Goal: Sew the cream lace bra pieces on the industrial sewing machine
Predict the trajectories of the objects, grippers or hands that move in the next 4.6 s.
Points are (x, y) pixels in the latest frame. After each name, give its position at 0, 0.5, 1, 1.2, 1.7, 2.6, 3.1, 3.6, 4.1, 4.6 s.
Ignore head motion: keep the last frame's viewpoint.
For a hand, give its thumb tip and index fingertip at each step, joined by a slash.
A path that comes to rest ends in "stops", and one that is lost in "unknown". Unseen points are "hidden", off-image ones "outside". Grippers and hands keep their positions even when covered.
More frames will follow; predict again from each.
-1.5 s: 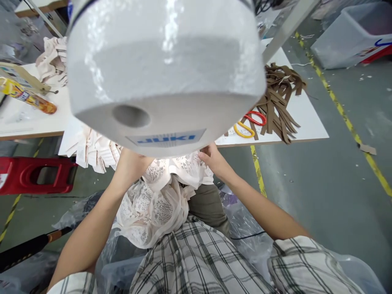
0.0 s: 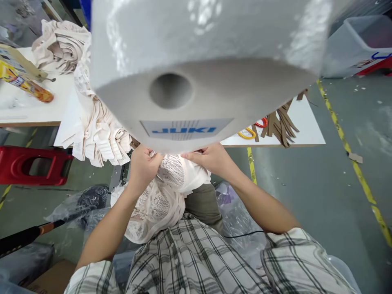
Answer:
cream lace bra: (181, 171) (180, 169) (179, 169) (179, 167) (200, 171) (184, 191) (184, 191) hidden hidden hidden
cream lace bra: (153, 211) (153, 211) (153, 211) (153, 211) (153, 211) (153, 250) (186, 216) (186, 177) (183, 173) (182, 174)
left hand: (161, 151)/(159, 156) (157, 153)/(157, 151) (193, 188)/(177, 167) (187, 177)/(184, 165) (178, 182)/(177, 165) (150, 218)/(148, 222) (190, 201)/(176, 210) (171, 159)/(158, 172) (165, 157)/(146, 167) (161, 153)/(152, 161)
right hand: (180, 154)/(191, 160) (185, 156)/(195, 162) (196, 165)/(198, 171) (199, 165)/(197, 167) (231, 168)/(236, 175) (170, 276)/(182, 261) (211, 209)/(206, 188) (188, 158)/(198, 168) (185, 153)/(193, 160) (194, 186)/(191, 188)

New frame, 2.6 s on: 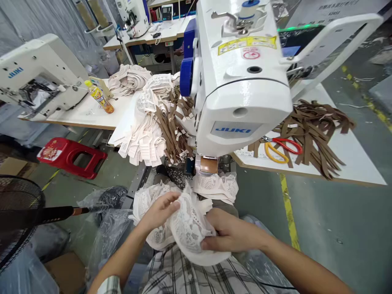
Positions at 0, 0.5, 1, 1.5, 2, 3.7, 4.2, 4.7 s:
cream lace bra: (187, 225) (215, 211) (223, 172) (219, 168) (216, 174) (220, 165) (220, 168) (215, 171)
left hand: (182, 205)/(177, 211) (220, 198)/(204, 205) (205, 161)/(194, 169) (200, 159)/(186, 163) (197, 156)/(190, 160) (201, 155)/(198, 154) (196, 155)/(193, 155) unknown
right hand: (200, 248)/(209, 246) (238, 213)/(233, 198) (221, 162)/(229, 174) (218, 159)/(224, 167) (221, 193)/(216, 196) (218, 158)/(223, 162) (224, 160)/(222, 157) (233, 172)/(225, 168)

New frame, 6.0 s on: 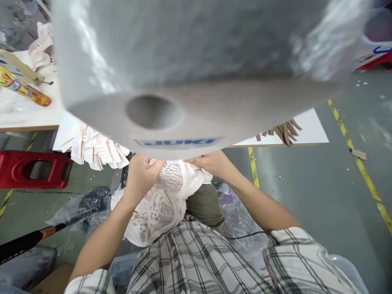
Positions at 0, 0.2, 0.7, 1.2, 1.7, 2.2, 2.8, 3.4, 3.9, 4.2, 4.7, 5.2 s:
cream lace bra: (181, 176) (179, 175) (183, 174) (199, 180) (186, 179) (194, 178) (194, 178) hidden hidden hidden hidden hidden
cream lace bra: (156, 214) (156, 214) (156, 214) (156, 214) (156, 214) (147, 252) (200, 231) (182, 179) (179, 178) (183, 177) (192, 179) (204, 203)
left hand: (160, 161)/(146, 172) (157, 168)/(148, 158) (190, 186)/(181, 171) (167, 181)/(171, 167) (141, 237)/(133, 248) (141, 248)/(135, 262) (187, 208)/(185, 217) (164, 160)/(146, 174) (160, 160)/(143, 171) (157, 158)/(145, 167) (151, 161)/(149, 156) (201, 211)/(179, 216)
right hand: (180, 157)/(197, 163) (189, 161)/(201, 168) (200, 169)/(195, 171) (231, 162)/(230, 170) (179, 178)/(182, 164) (152, 269)/(148, 243) (209, 231)/(199, 191) (182, 159)/(192, 165) (189, 167)/(182, 161) (192, 192)/(186, 190) (216, 189)/(216, 195) (202, 213)/(207, 218)

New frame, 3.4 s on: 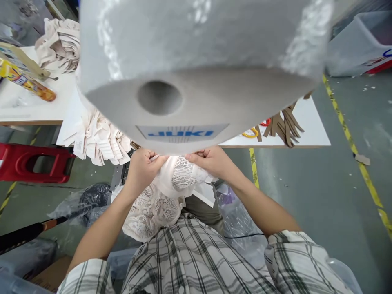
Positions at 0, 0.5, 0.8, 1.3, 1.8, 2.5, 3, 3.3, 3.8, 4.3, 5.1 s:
cream lace bra: (182, 176) (179, 175) (184, 174) (193, 178) (204, 201) (181, 169) (183, 169) (183, 165) (194, 164) (190, 188) (182, 171)
left hand: (165, 156)/(148, 169) (161, 156)/(145, 166) (158, 154)/(146, 162) (153, 157)/(151, 152) (199, 207)/(178, 211) (165, 150)/(157, 153) unknown
right hand: (183, 156)/(193, 162) (189, 164)/(183, 159) (191, 189)/(186, 188) (215, 186)/(215, 193) (201, 208)/(205, 213) (183, 155)/(192, 156) (188, 153)/(189, 146) (203, 147)/(192, 139) (221, 148)/(215, 146) (186, 169)/(192, 177) (187, 156)/(198, 163)

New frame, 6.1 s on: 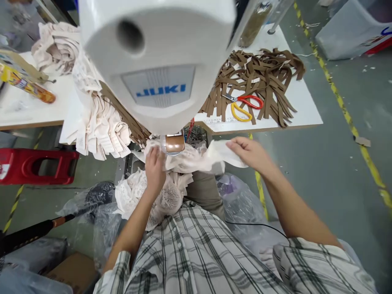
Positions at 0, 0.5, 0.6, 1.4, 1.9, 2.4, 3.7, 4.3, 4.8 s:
cream lace bra: (196, 158) (186, 163) (187, 161) (187, 161) hidden hidden hidden hidden hidden
cream lace bra: (150, 196) (150, 197) (146, 199) (183, 193) (172, 136) (169, 137) (198, 167) (164, 127) (164, 122)
left hand: (163, 165)/(166, 151) (145, 216)/(138, 224) (145, 223)/(142, 233) (187, 181)/(174, 193) (164, 143)/(151, 154) (160, 142)/(145, 150) (201, 191)/(183, 190) (158, 142)/(141, 146) (154, 141)/(144, 144)
right hand: (226, 146)/(228, 152) (180, 168)/(178, 164) (166, 185)/(163, 179) (200, 200)/(190, 169) (180, 142)/(188, 146) unknown

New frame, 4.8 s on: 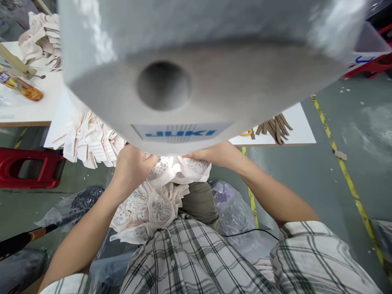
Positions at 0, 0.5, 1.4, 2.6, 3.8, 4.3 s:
cream lace bra: (178, 169) (175, 169) (198, 221) (175, 173) (187, 173) (220, 174)
left hand: (152, 156)/(140, 161) (151, 155)/(137, 163) (194, 205)/(186, 194) (172, 191)/(154, 168) (152, 229)/(149, 199) unknown
right hand: (180, 154)/(186, 152) (201, 152)/(189, 151) (186, 200)/(187, 207) (194, 162)/(203, 169) (198, 173)/(198, 158) outside

